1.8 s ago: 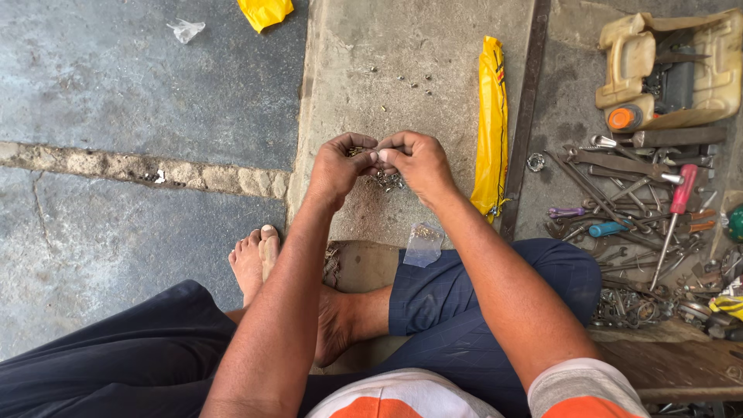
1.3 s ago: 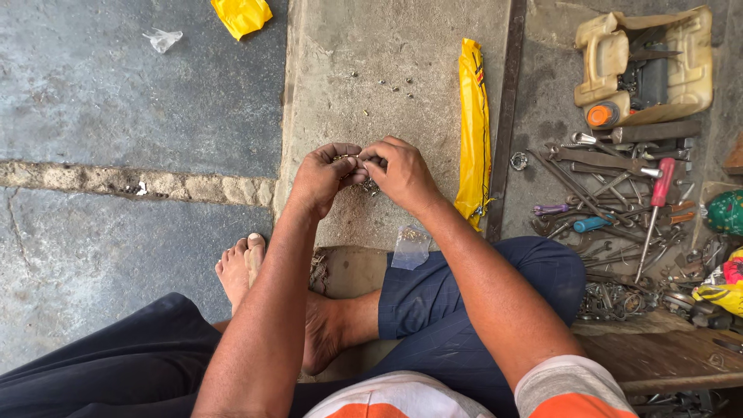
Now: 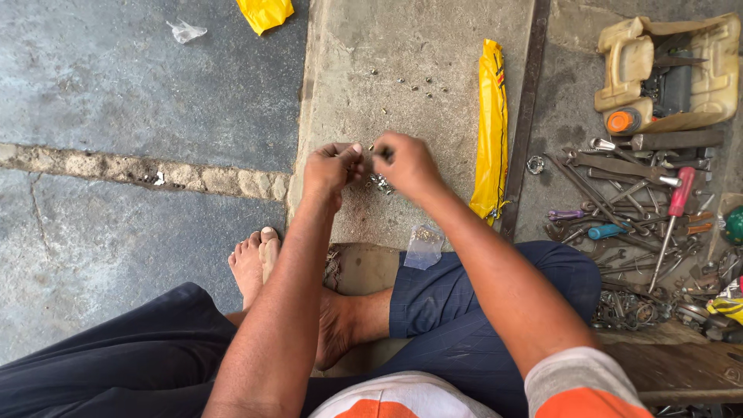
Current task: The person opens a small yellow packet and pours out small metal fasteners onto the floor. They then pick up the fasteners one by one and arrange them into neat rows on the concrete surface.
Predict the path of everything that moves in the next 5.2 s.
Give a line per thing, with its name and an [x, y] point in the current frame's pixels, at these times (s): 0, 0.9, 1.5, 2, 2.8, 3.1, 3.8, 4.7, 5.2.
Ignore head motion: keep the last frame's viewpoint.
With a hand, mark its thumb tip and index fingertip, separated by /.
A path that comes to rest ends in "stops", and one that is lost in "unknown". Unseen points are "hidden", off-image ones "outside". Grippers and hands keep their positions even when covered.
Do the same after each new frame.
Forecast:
handful of small metal fasteners: [351, 166] [360, 170] [360, 165] [353, 162] hidden hidden [368, 168] [371, 172] [373, 173]
small metal fastener with washer: [371, 149] [369, 148] [425, 119] [441, 101] stops
small metal fastener with washer: hidden hidden hidden hidden [404, 152] [381, 152] [428, 121] [454, 98] [454, 98]
left hand: [358, 145]/[358, 150] [365, 145]/[369, 149] [356, 153]/[367, 145] [361, 143]/[361, 147] [377, 153]/[376, 160] [380, 152]/[379, 160] [369, 160]/[379, 155] [366, 153]/[365, 156] [373, 148]/[376, 155]
right hand: [376, 161]/[378, 153] [372, 150]/[371, 149] [426, 117]/[428, 112] [403, 156]/[402, 146] [405, 156]/[404, 147] [387, 157]/[383, 151] [425, 124]/[427, 117] [402, 164]/[403, 159] [385, 158]/[384, 153]

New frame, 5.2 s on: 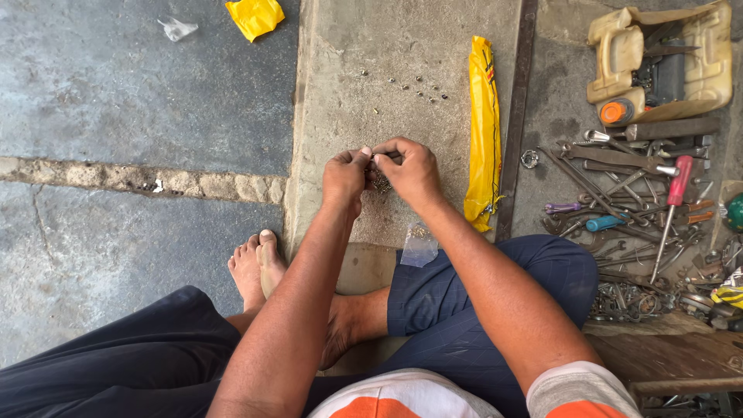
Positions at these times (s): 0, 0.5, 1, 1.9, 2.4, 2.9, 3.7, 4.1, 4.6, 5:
handful of small metal fasteners: [367, 174] [367, 170] [356, 163] hidden hidden [358, 165] [359, 169] [360, 171] [365, 171] [369, 171]
small metal fastener with washer: [371, 156] [375, 155] [441, 111] stops
left hand: [367, 149]/[370, 156] [358, 144]/[372, 159] [359, 145]/[362, 143] [372, 150]/[372, 159] [369, 149]/[370, 158] [357, 149]/[362, 147] [364, 150]/[364, 153] [362, 152]/[363, 151] [371, 152]/[372, 158] [363, 150]/[376, 163]
right hand: [378, 159]/[377, 154] [378, 163]/[381, 155] [438, 116]/[443, 103] [381, 154]/[379, 145] [375, 157]/[374, 151] [444, 130]/[450, 123] [391, 171]/[394, 162] [397, 162]/[400, 159] [383, 156]/[378, 151] [384, 163]/[385, 157]

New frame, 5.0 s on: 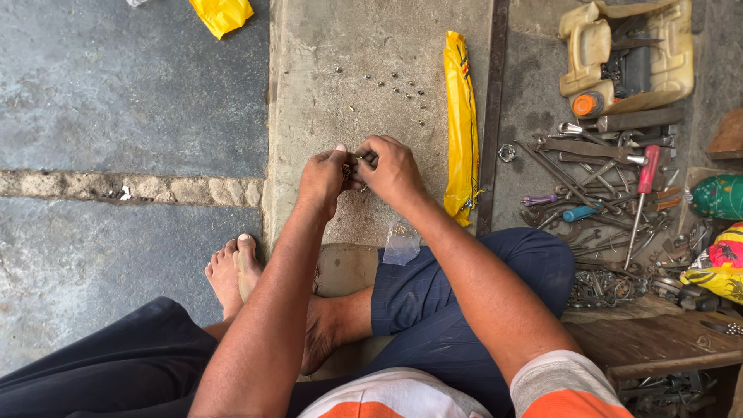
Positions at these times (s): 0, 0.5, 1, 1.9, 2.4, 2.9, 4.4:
left hand: [341, 148]/[354, 161] [339, 148]/[344, 147] [333, 151]/[335, 147] [339, 143]/[347, 153] [342, 154]/[354, 150] [340, 142]/[339, 148] [335, 150]/[345, 144]
right hand: [362, 161]/[363, 155] [407, 149]/[404, 137] [373, 166]/[379, 163] [349, 154]/[351, 146] [385, 129]/[383, 127] [386, 149]/[386, 141] [392, 119]/[394, 116]

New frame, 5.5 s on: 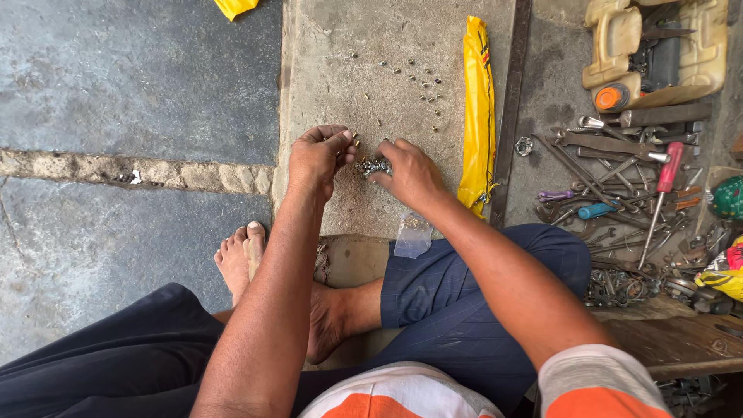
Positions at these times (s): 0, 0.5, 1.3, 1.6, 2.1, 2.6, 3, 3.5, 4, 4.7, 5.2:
handful of small metal fasteners: [341, 153] [342, 154] hidden hidden [356, 158] [341, 155] [348, 154] [349, 155] [350, 155] [352, 154] [340, 154]
left hand: [347, 133]/[346, 131] [346, 136]/[347, 134] [360, 138]/[359, 147] [363, 139]/[364, 148] [352, 136]/[363, 148] [341, 132]/[341, 137] [344, 138]/[358, 136] [350, 135]/[357, 137] [357, 136]/[356, 140] [359, 145]/[365, 141] [335, 137]/[339, 132]
right hand: [377, 178]/[385, 159] [409, 137]/[407, 130] [406, 137]/[409, 133] [372, 144]/[368, 139] [370, 151]/[370, 145] [408, 102]/[411, 89] [383, 141]/[390, 136] [384, 137]/[390, 130] [383, 136]/[386, 131] [371, 155]/[372, 150] [403, 87]/[406, 81]

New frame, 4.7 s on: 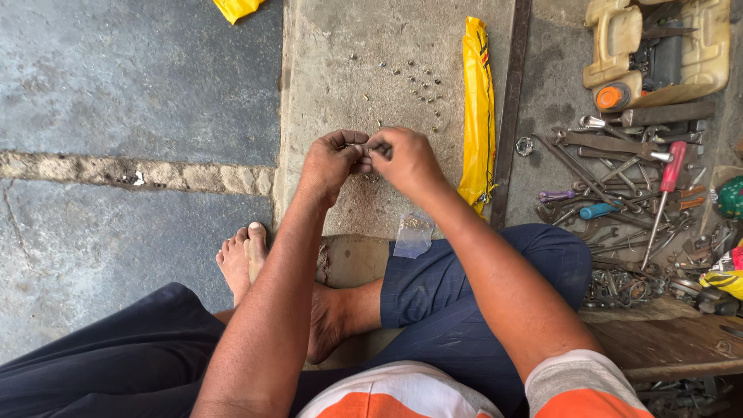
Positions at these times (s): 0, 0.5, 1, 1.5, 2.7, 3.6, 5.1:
handful of small metal fasteners: [354, 154] [342, 154] [340, 152] [345, 155] [344, 154] [341, 144] [347, 153]
left hand: [361, 145]/[367, 141] [337, 138]/[341, 133] [342, 136]/[342, 131] [348, 132]/[351, 136] [348, 135]/[348, 133] [359, 142]/[355, 137] [349, 139]/[352, 132]
right hand: [373, 155]/[374, 150] [405, 88]/[408, 82] [379, 150]/[386, 140] [367, 138]/[366, 133] [388, 118]/[391, 112] [371, 139]/[367, 134] [401, 151]/[399, 142]

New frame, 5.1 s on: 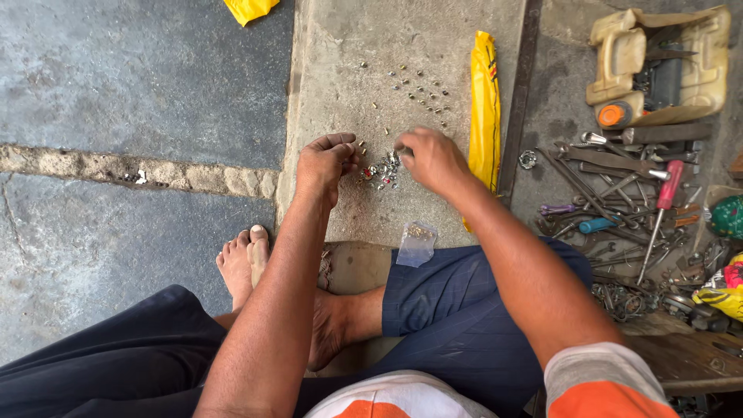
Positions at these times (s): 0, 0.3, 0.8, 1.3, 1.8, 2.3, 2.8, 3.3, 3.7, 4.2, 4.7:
handful of small metal fasteners: [348, 159] [352, 165] [362, 171] [358, 171] [360, 171] [360, 170] [347, 164] [347, 162] [351, 167] [365, 171] [360, 169]
left hand: [350, 145]/[353, 138] [357, 147]/[355, 143] [373, 148]/[371, 156] [366, 147]/[365, 154] [368, 149]/[369, 155] [366, 147]/[370, 153] [345, 153]/[357, 143] [347, 140]/[352, 143] [358, 149]/[356, 147] [373, 150]/[375, 156] [360, 157]/[373, 152]
right hand: [401, 158]/[400, 149] [399, 160]/[404, 154] [408, 151]/[407, 140] [416, 142]/[412, 130] [396, 145]/[401, 142] [375, 154]/[373, 149] [389, 75]/[393, 69] [398, 143]/[395, 134] [396, 156]/[399, 150] [384, 154]/[384, 148] [412, 122]/[412, 116]

